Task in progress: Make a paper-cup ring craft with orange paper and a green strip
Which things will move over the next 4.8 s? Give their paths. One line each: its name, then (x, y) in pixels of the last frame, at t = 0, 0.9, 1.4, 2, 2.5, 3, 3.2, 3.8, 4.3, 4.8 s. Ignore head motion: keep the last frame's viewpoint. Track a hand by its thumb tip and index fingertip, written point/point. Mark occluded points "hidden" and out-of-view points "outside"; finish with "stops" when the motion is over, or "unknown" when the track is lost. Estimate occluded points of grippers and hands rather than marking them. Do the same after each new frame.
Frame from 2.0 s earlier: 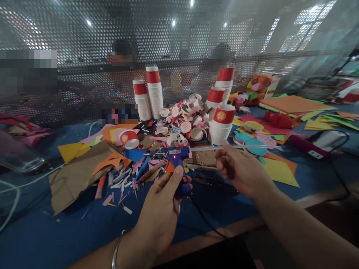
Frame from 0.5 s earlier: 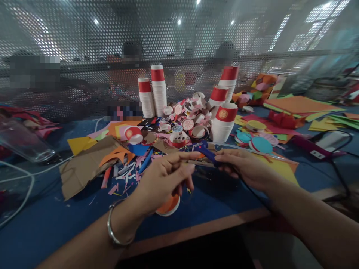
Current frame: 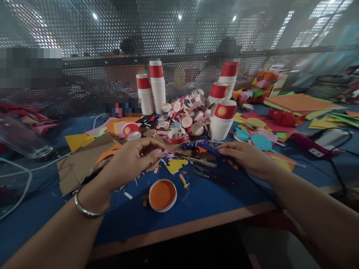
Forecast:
blue hot glue gun: (211, 149) (203, 147) stops
dark-handled scissors: (212, 176) (199, 166) (178, 152) (179, 153) (183, 162) (191, 149) (190, 145) stops
white cup ring with orange paper center: (163, 195) (163, 195) (163, 169) (174, 172) (171, 182) stops
cut red paper cup with white rim: (132, 132) (132, 132) (132, 132) (132, 132) (132, 132) (132, 132) (132, 132) (132, 132) (133, 134) (129, 121)
orange paper scrap with curved cutouts: (110, 153) (110, 153) (110, 153) hidden hidden (127, 156) (124, 154) (122, 158) stops
left hand: (163, 151)/(165, 150) (159, 179)/(152, 184) (161, 166)/(151, 172) (152, 149)/(146, 155) (127, 138)/(119, 130) (128, 147)/(124, 142) (129, 157)/(128, 145) (126, 138)/(120, 122) (136, 137)/(127, 125) (127, 127)/(111, 119)
right hand: (215, 151)/(217, 153) (208, 171)/(209, 174) (177, 145)/(182, 146) (173, 165)/(181, 166) (174, 171)/(179, 172) (177, 154)/(184, 156) (178, 150)/(183, 153) (176, 151)/(184, 154) (176, 153)/(187, 155) (176, 151)/(179, 148)

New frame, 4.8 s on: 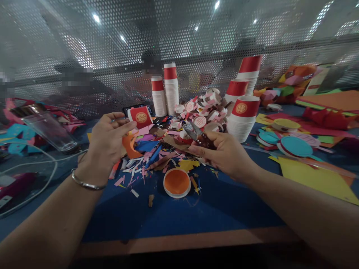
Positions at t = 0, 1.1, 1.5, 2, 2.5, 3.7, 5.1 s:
dark-handled scissors: (199, 137) (201, 139) (201, 140) (195, 142) (191, 150) (188, 150) (191, 145)
cut red paper cup with white rim: (140, 117) (182, 152) (181, 165) (160, 134) (160, 137) (162, 133) (171, 137)
left hand: (138, 122)/(124, 115) (185, 149)/(180, 157) (187, 149)/(183, 159) (168, 138)/(166, 152) (172, 142)/(170, 140) (172, 142)/(169, 134) (181, 143)/(181, 144)
right hand: (186, 148)/(190, 146) (188, 146)/(189, 148) (190, 148)/(189, 150) (194, 130)/(195, 158) (186, 139)/(187, 159) (184, 142)/(189, 160) (187, 135)/(189, 156)

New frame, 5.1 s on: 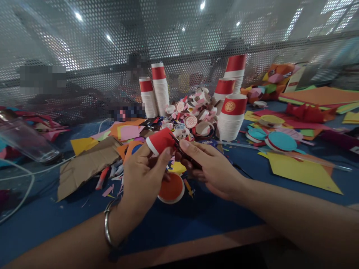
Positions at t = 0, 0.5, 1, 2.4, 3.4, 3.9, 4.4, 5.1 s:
dark-handled scissors: (181, 149) (176, 150) stops
cut red paper cup with white rim: (160, 141) (158, 144) hidden (152, 141) (154, 146) (155, 146) (155, 145) (160, 146)
left hand: (171, 147)/(172, 147) (162, 141)/(166, 149) unknown
right hand: (177, 139)/(181, 160) (173, 144)/(175, 162) (173, 145)/(177, 163) (171, 147)/(177, 164) (171, 149)/(179, 166) (172, 149)/(179, 166) (171, 148)/(180, 165) (174, 148)/(180, 164)

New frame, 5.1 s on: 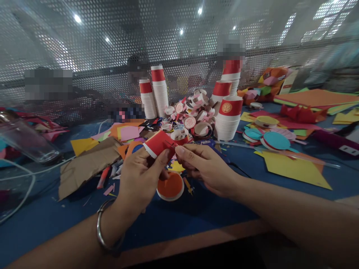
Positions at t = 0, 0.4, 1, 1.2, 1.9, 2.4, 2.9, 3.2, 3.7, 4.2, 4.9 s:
cut red paper cup with white rim: (160, 145) (161, 143) (160, 142) (152, 137) (162, 145) (161, 144) (152, 137) (152, 135) (159, 141) (153, 142) (163, 146)
left hand: (170, 151)/(170, 162) (174, 151)/(171, 160) (174, 148)/(171, 154) (169, 142)/(166, 142) (162, 139)/(166, 156) (163, 140)/(159, 149) (154, 137)/(155, 146) (156, 138)/(159, 147) (170, 148)/(166, 157) (161, 142)/(156, 151) (172, 149)/(169, 157)

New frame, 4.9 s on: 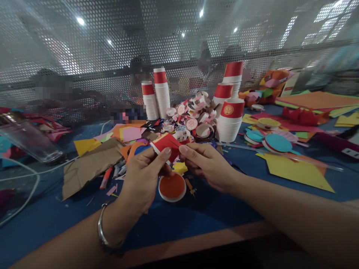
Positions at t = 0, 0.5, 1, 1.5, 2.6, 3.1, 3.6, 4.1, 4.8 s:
cut red paper cup with white rim: (167, 146) (166, 145) (167, 149) (166, 148) (166, 149) (167, 150) (166, 148) (159, 140) (155, 141)
left hand: (175, 150)/(172, 158) (171, 149)/(172, 156) (175, 151)/(174, 159) (175, 150)/(174, 156) (179, 151)/(173, 160) (181, 152)/(175, 160) (174, 152)/(173, 164) (165, 142)/(164, 153) (161, 143)/(160, 151)

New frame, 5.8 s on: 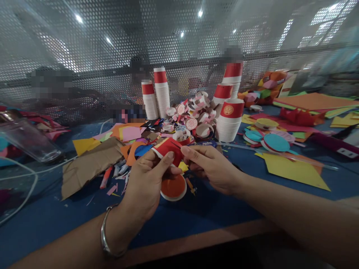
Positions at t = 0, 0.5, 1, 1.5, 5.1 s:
dark-handled scissors: (182, 151) (184, 148) (182, 152) (182, 163) (188, 164)
cut red paper cup with white rim: (168, 151) (146, 128) (151, 139) (153, 135) (157, 120)
left hand: (179, 152)/(175, 152) (153, 138)/(151, 138) (150, 155)/(153, 150) (142, 147)/(152, 139) unknown
right hand: (179, 145)/(188, 163) (178, 142)/(186, 161) (176, 152)/(185, 164) (172, 166)/(182, 172) (173, 170)/(187, 172)

